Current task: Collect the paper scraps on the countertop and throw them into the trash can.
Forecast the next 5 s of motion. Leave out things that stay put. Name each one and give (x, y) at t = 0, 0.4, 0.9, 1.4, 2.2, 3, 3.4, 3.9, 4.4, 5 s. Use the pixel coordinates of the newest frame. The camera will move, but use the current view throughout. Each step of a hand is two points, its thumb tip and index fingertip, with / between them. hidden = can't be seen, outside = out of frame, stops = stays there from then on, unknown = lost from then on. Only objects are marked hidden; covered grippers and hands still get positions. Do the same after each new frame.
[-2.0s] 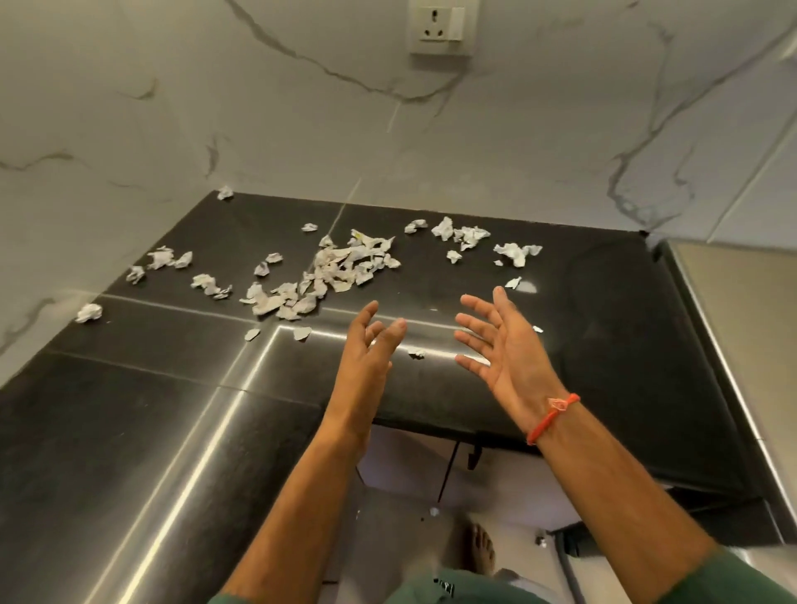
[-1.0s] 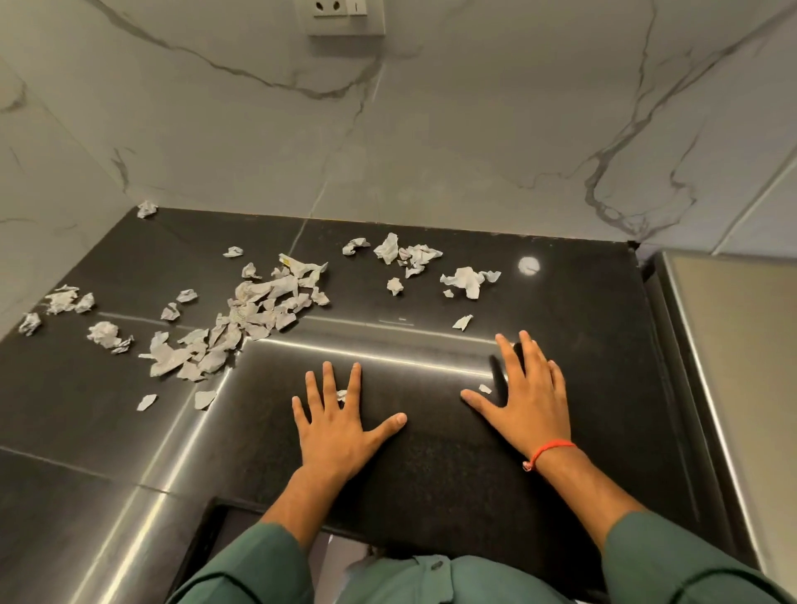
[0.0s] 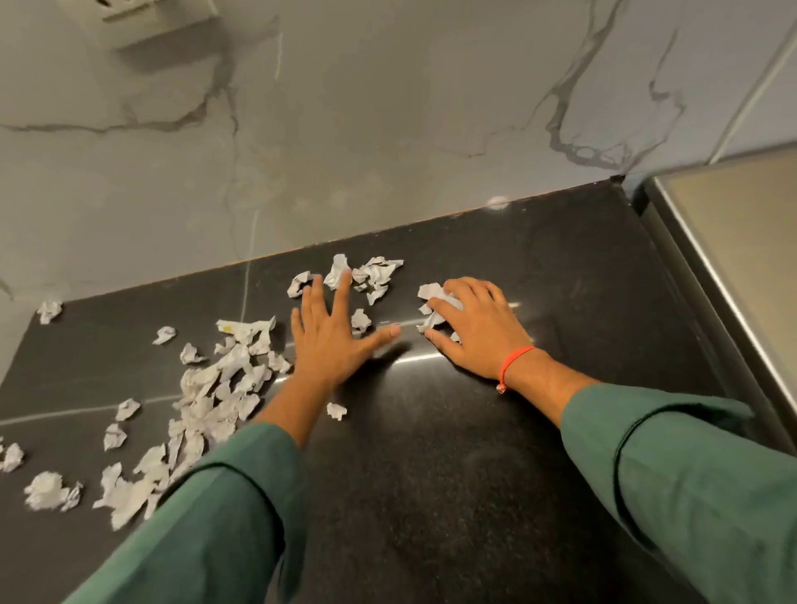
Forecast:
handful of white paper scraps: (361, 275) (387, 282) (385, 361) (362, 425) (406, 486) outside outside outside hidden hidden
handful of white paper scraps: (437, 303) (437, 302) (432, 315) (458, 381) (507, 433) outside outside outside hidden hidden
left hand: (396, 324)/(344, 270) (405, 290)/(396, 263) (384, 365)/(396, 365) (372, 411)/(384, 443) (406, 503)/(408, 533) outside outside outside outside outside
right hand: (430, 330)/(433, 305) (436, 319)/(441, 309) (431, 326)/(429, 308) (448, 351)/(473, 389) (496, 399)/(521, 434) outside outside outside outside outside

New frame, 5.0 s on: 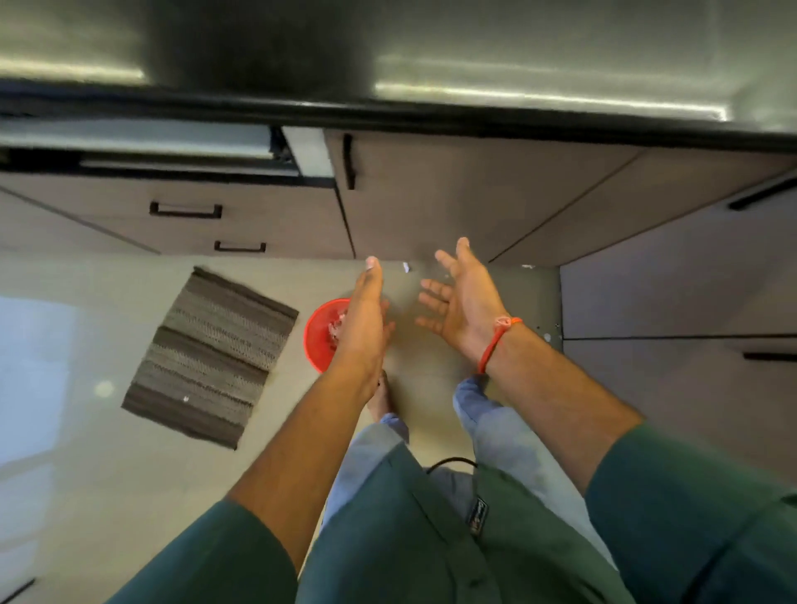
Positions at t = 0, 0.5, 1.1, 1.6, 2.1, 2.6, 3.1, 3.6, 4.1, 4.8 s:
left hand: (376, 259)/(384, 262) outside/(787, 109) outside outside outside outside outside outside outside outside
right hand: (461, 239)/(434, 250) outside outside outside outside outside outside outside outside outside

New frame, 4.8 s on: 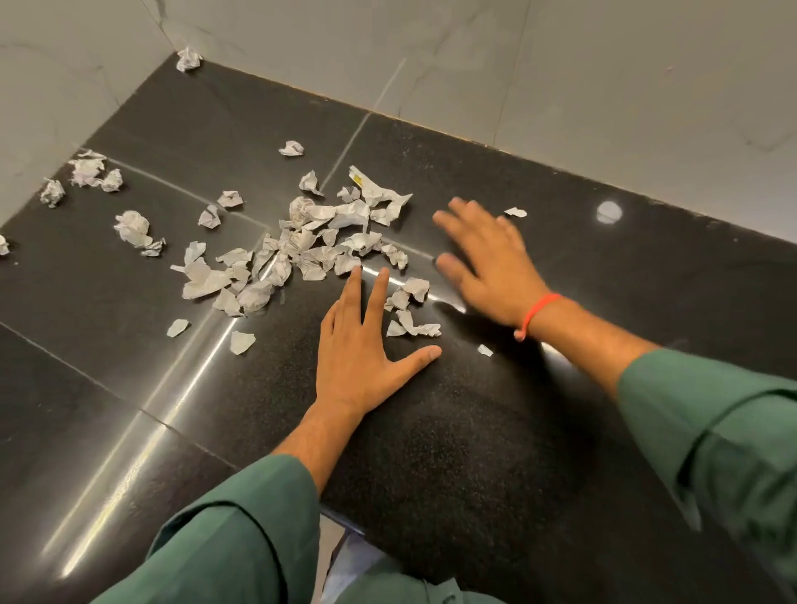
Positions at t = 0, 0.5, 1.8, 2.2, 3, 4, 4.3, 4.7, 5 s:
handful of white paper scraps: (308, 240) (308, 240) (338, 308) (354, 309) (382, 315) (327, 342) (231, 474) outside outside
handful of white paper scraps: (357, 243) (357, 243) (391, 307) (395, 316) (459, 315) (428, 346) (338, 423) outside outside
left hand: (438, 346)/(382, 268) (426, 331)/(381, 267) (328, 302)/(322, 250) (357, 335)/(356, 291) (381, 342)/(382, 307) (306, 356)/(321, 392) (176, 546)/(196, 588) outside outside
right hand: (443, 256)/(441, 214) (420, 280)/(425, 246) (356, 348)/(393, 261) (365, 335)/(367, 297) (448, 274)/(442, 311) (417, 331)/(425, 383) (279, 451)/(296, 507) outside outside

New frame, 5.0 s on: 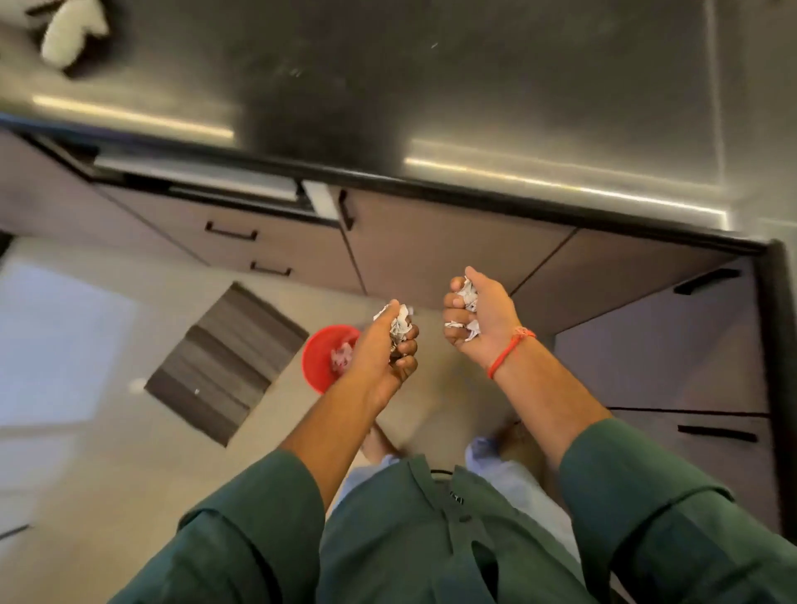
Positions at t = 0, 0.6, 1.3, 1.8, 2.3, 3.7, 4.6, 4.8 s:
handful of white paper scraps: (400, 326) (330, 392) (333, 364) hidden hidden hidden hidden hidden
handful of white paper scraps: (468, 310) (373, 358) (346, 354) hidden hidden hidden hidden hidden
left hand: (401, 304)/(406, 325) (298, 375)/(305, 378) unknown
right hand: (465, 273)/(459, 290) (331, 336)/(322, 348) unknown

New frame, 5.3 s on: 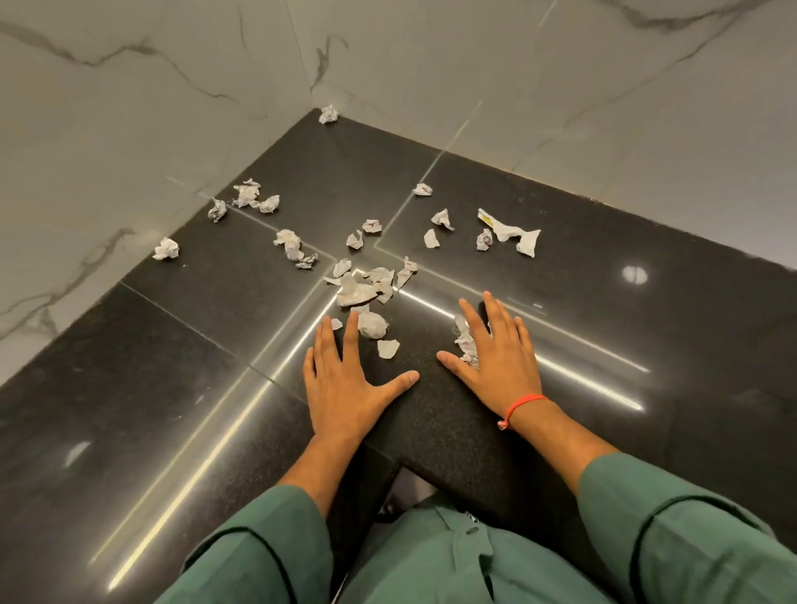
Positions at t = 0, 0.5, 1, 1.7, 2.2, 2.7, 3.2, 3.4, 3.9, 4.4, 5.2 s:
handful of white paper scraps: (366, 293) (369, 292) (368, 290) (374, 284) (401, 276) (388, 284) (363, 311) (346, 338) (281, 493) outside outside
handful of white paper scraps: (468, 342) (489, 269) (443, 241) (416, 284) (448, 280) (467, 313) (443, 318) (423, 324) (354, 411) outside outside
left hand: (418, 369)/(350, 307) (412, 333)/(353, 274) (409, 319)/(354, 259) (408, 311)/(374, 254) (417, 292)/(407, 259) (393, 279)/(382, 297) (360, 299)/(346, 310) (343, 327)/(327, 350) (274, 488)/(261, 547) outside outside
right hand: (442, 351)/(467, 297) (463, 284)/(488, 233) (422, 267)/(434, 207) (408, 274)/(423, 281) (439, 247)/(457, 267) (460, 274)/(460, 295) (431, 281)/(436, 311) (409, 287)/(418, 319) (328, 381)/(357, 422) outside outside

